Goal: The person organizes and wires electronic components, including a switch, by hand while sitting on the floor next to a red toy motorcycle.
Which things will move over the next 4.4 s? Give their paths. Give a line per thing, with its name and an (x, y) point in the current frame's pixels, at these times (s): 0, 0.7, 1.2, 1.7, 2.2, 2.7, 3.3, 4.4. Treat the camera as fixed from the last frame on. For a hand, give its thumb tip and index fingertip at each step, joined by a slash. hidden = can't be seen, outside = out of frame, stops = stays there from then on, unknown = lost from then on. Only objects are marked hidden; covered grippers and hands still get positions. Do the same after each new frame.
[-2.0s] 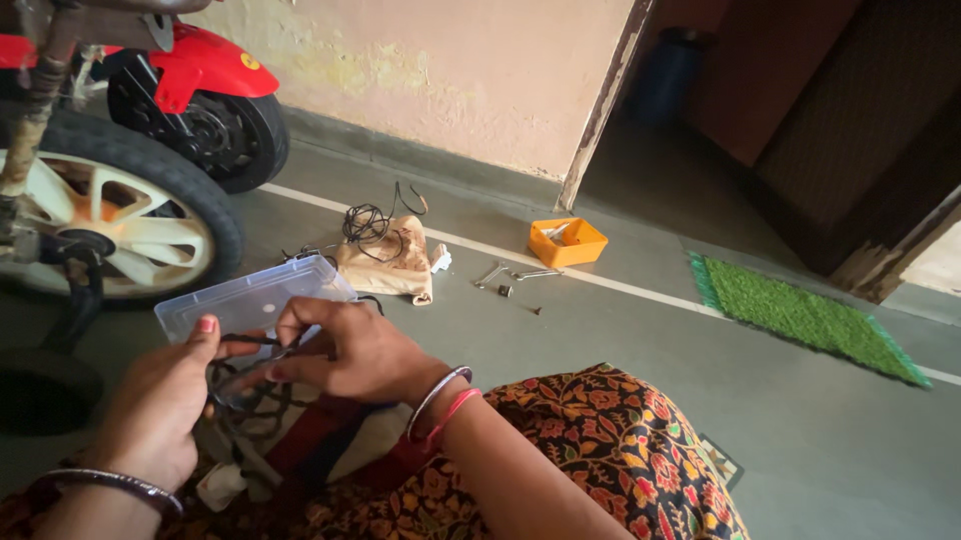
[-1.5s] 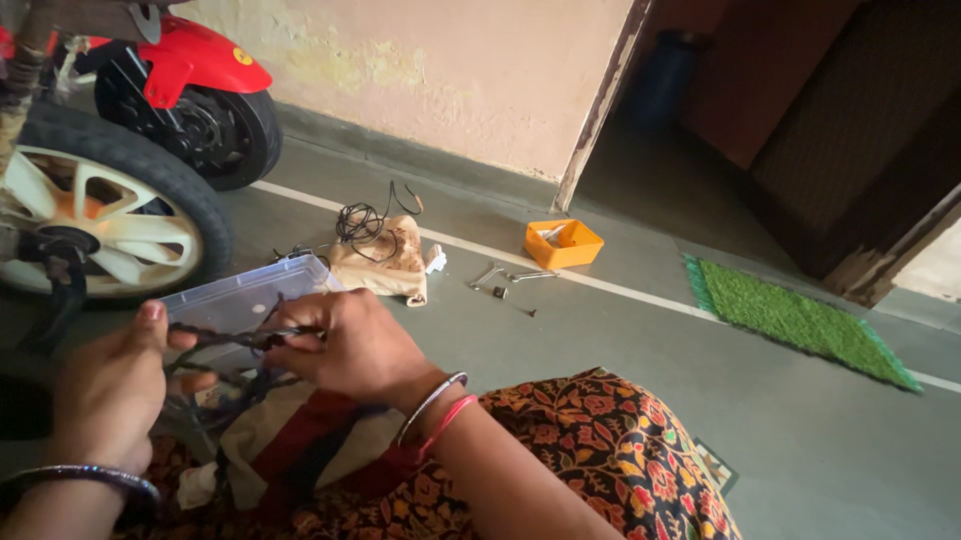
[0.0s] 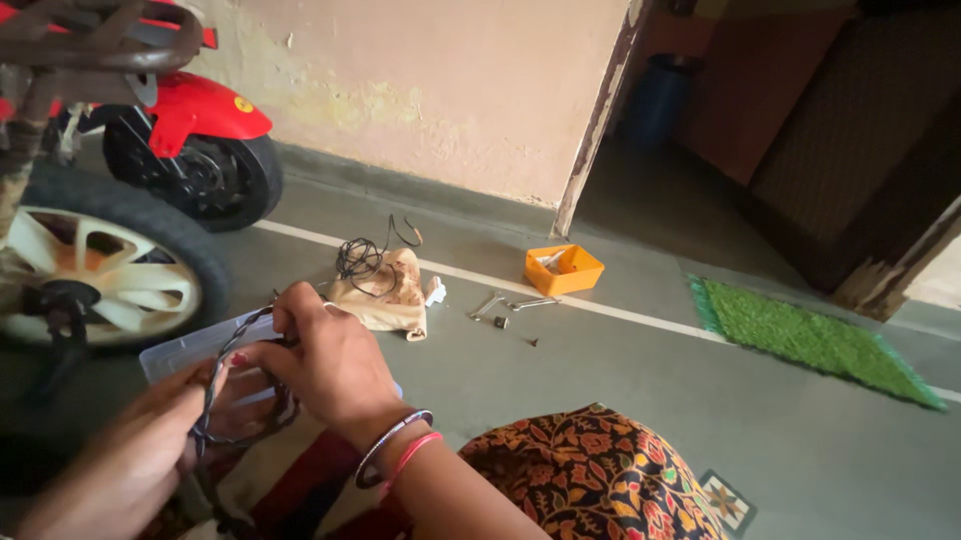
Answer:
black twisted electrical wire: (233, 393) (251, 311) (281, 329) (268, 306) (262, 337) (273, 307) (294, 275) (292, 312)
left hand: (215, 377)/(253, 365) (235, 271)/(255, 288) (279, 285)/(300, 291) (272, 262)/(290, 270) (265, 316)/(271, 306) (260, 268)/(284, 259) (287, 258)/(308, 266) (279, 302)/(296, 300)
right hand: (241, 353)/(290, 324) (335, 276)/(339, 249) (333, 287)/(336, 268) (326, 299)/(331, 280) (336, 307)/(329, 293) (327, 276)/(340, 238) (381, 256)/(380, 240) (315, 290)/(344, 258)

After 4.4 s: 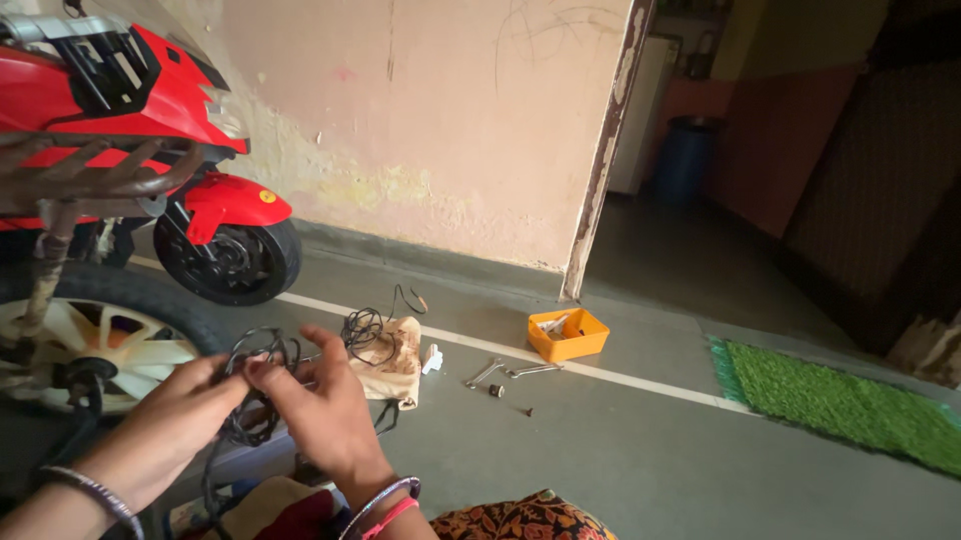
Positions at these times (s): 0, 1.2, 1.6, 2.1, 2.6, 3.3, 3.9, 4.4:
black twisted electrical wire: (258, 382) (246, 405) (258, 406) (249, 410) (263, 410) (250, 385) (244, 406) (236, 426)
left hand: (252, 372)/(272, 369) (183, 382)/(207, 375) (233, 374)/(248, 370) (257, 370)/(264, 376) (284, 371)/(280, 373) (227, 350)/(237, 357) (242, 359)/(256, 368) (233, 391)/(231, 380)
right hand: (264, 365)/(306, 332) (352, 349)/(339, 350) (288, 389)/(306, 331) (285, 377)/(312, 356) (291, 373)/(314, 335) (288, 380)/(290, 385) (280, 373)/(285, 356) (269, 389)/(270, 366)

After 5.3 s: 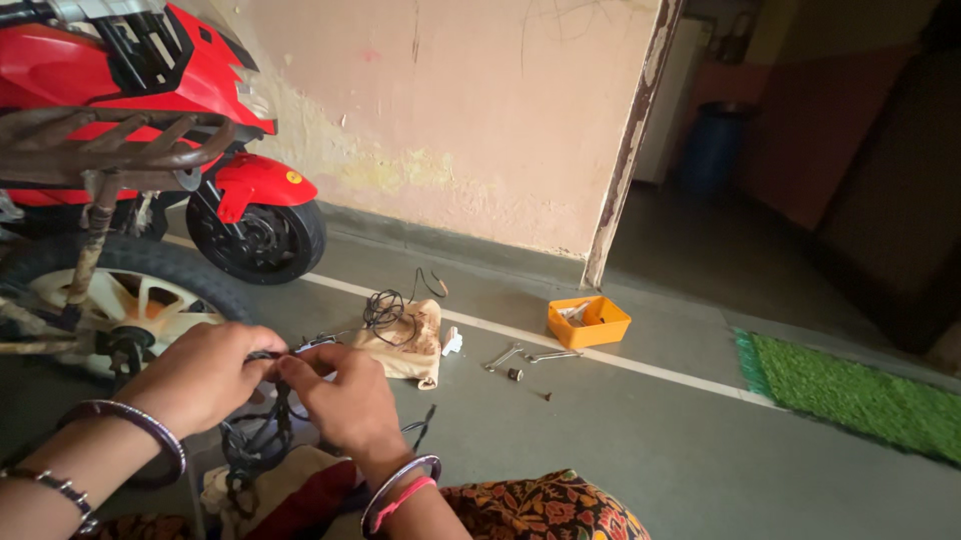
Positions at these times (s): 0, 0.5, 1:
left hand: (275, 359)/(281, 341) (247, 306)/(247, 312) (244, 328)/(270, 287)
right hand: (293, 363)/(296, 370) (305, 390)/(283, 329) (302, 365)/(302, 381)

